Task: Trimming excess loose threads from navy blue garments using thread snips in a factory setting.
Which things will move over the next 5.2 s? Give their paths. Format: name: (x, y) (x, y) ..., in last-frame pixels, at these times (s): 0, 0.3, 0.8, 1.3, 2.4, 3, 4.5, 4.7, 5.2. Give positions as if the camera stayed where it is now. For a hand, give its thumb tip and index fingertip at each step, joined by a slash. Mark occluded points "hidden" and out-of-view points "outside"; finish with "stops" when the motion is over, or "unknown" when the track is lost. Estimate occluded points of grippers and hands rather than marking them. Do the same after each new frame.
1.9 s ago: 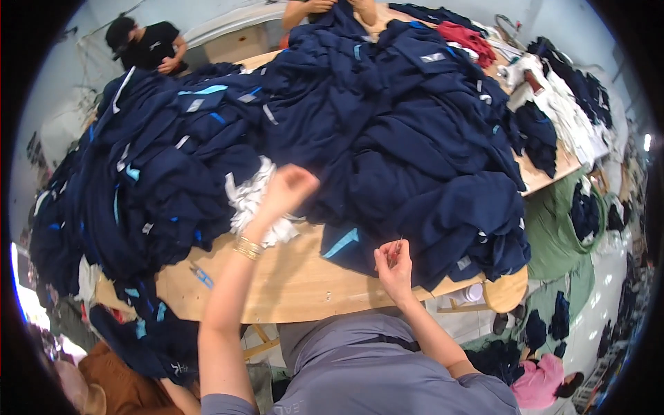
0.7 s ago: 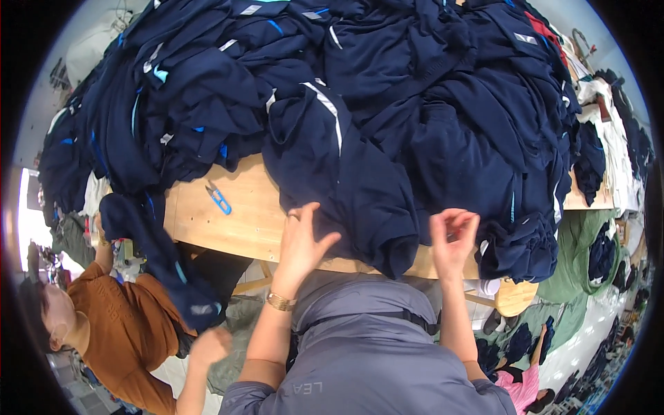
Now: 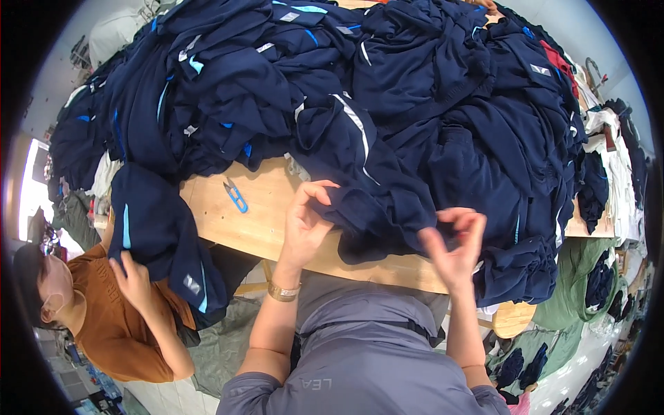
red-handled thread snips: (460, 230) (417, 215) (452, 241) (422, 234) (419, 234) (414, 217) (405, 228) (405, 229) (426, 221)
left hand: (340, 216)/(327, 202) (328, 204)/(318, 178) (346, 203)/(361, 180) (347, 206)/(379, 197) (369, 212)/(391, 217) (366, 207)/(388, 206) (378, 211)/(384, 213) (374, 213)/(386, 214) (377, 211)/(390, 213)
right hand: (423, 229)/(455, 224) (395, 212)/(416, 203) (439, 232)/(452, 231) (392, 227)/(410, 223) (395, 233)/(415, 239) (398, 226)/(416, 220) (397, 236)/(418, 233) (397, 237)/(419, 232) (409, 230)/(423, 223)

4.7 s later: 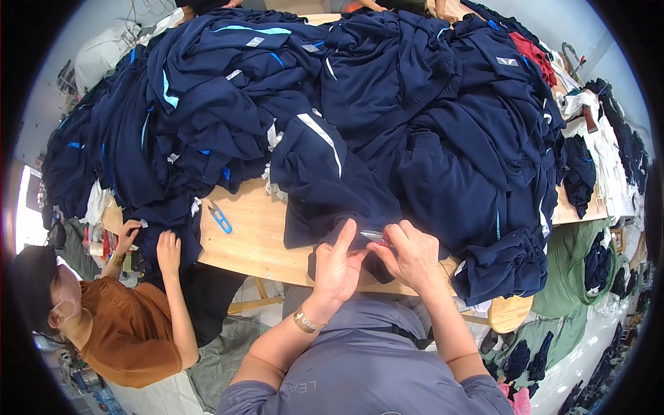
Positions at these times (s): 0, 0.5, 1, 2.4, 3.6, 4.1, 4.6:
red-handled thread snips: (377, 238) (396, 228) (371, 252) (381, 233) (403, 224) (408, 212) (389, 237)
left hand: (344, 226)/(356, 226) (346, 224)/(359, 224) (348, 231)/(359, 239) (345, 222)/(360, 221) (357, 230)/(371, 225) (356, 225)/(368, 227) (346, 223)/(356, 222)
right hand: (370, 247)/(391, 240) (380, 239)/(394, 230) (385, 238)/(381, 224) (370, 243)/(390, 238) (383, 229)/(387, 213) (396, 217)/(397, 216) (380, 245)/(393, 239)

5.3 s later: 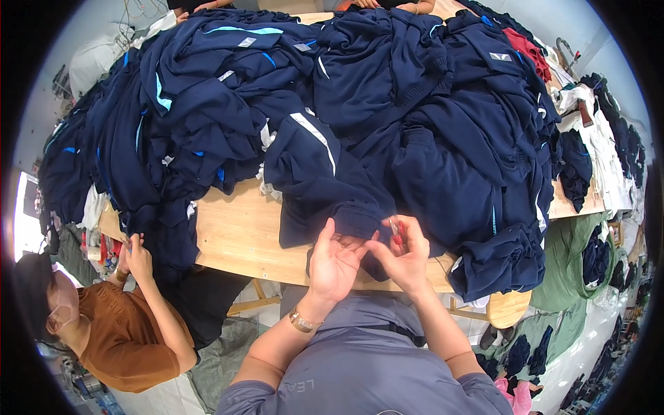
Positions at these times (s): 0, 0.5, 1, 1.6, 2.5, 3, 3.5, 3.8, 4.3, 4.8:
red-handled thread snips: (397, 237) (383, 279) (384, 237) (374, 240) (397, 228) (384, 239) (378, 240) (387, 233) (378, 252) (384, 238)
left hand: (326, 221)/(355, 216) (329, 218)/(356, 216) (332, 226)/(346, 235) (339, 228)/(345, 240) (351, 238)/(354, 231) (353, 246)/(352, 231) (353, 248)/(352, 238) (342, 240)/(345, 236) (342, 240)/(358, 229) (360, 246)/(358, 229)
right hand: (373, 236)/(384, 223) (369, 276)/(367, 272) (371, 250)/(394, 245) (365, 251)/(386, 243) (374, 236)/(373, 236) (378, 250)/(396, 240) (370, 251)/(391, 246) (373, 249)/(390, 242) (371, 247)/(372, 237) (378, 252)/(395, 239)

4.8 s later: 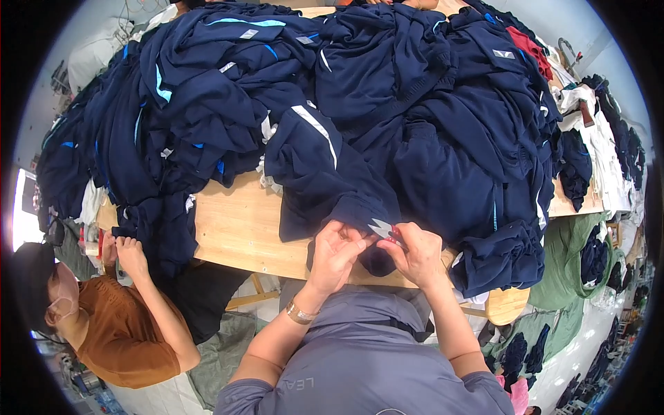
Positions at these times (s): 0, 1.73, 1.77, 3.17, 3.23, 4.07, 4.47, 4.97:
red-handled thread snips: (386, 231) (398, 224) (404, 223) (390, 233) (400, 230) (382, 231) (377, 235) (393, 219)
left hand: (361, 240)/(359, 222) (366, 245)/(363, 229) (366, 245)/(363, 228) (351, 226)/(354, 225) (350, 223)/(352, 223) (344, 221)/(346, 219) stops
right hand: (379, 246)/(396, 233) (381, 239)/(393, 230) (383, 238)/(394, 227) (377, 227)/(379, 219) (381, 226)/(384, 220) (372, 242)/(387, 233) (369, 245)/(384, 236) (376, 231)/(387, 226)

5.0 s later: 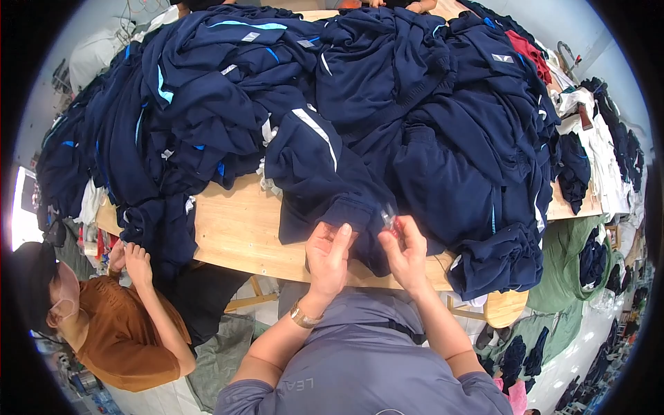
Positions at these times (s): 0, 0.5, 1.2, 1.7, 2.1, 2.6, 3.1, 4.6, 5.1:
navy pants with white stripe: (328, 184) (327, 183) (326, 184) (333, 196) (327, 189) stops
red-handled thread snips: (392, 222) (386, 220) (391, 218) (397, 203) (365, 233) (371, 196) (383, 186) (385, 225) (378, 230)
left hand: (347, 225)/(349, 219) (358, 237)/(360, 230) (351, 235)/(339, 220) (336, 232)/(349, 217) (347, 238)/(344, 217) (340, 232)/(329, 206) (347, 219)/(354, 221) (325, 206)/(347, 209) (327, 210)/(347, 206)
right hand: (375, 233)/(386, 228) (363, 215)/(369, 199) (381, 222)/(383, 216) (382, 213)/(388, 224) (354, 233)/(357, 217) (365, 209)/(359, 214) (372, 196)/(375, 213) (372, 234)/(393, 228) (371, 241)/(394, 235)

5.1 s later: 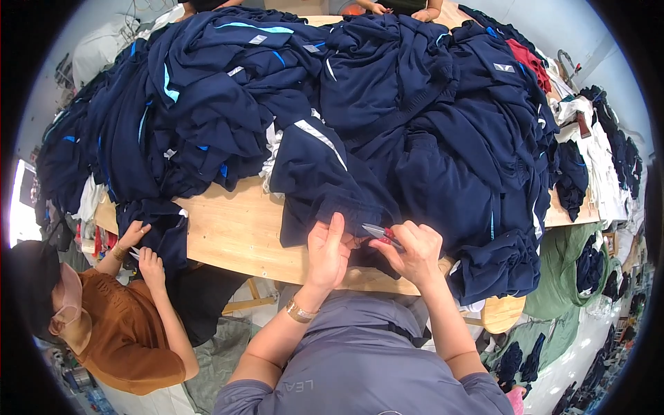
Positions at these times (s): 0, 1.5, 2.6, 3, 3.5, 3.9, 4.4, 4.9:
red-handled thread snips: (381, 234) (389, 216) (383, 233) (391, 230) (372, 268) (389, 233) stops
left hand: (330, 214)/(351, 210) (356, 229)/(359, 215) (348, 224)/(358, 221) (347, 224)/(359, 223) (343, 221)/(356, 232) (344, 220)/(363, 222) (350, 225)/(364, 226) (356, 228)/(370, 229)
right hand: (373, 245)/(396, 240) (371, 224)/(380, 226) (372, 245)/(398, 237) (379, 238)/(400, 233) (361, 266)/(369, 254) (377, 240)/(400, 237) (377, 241)/(402, 239) (382, 233)/(383, 214)

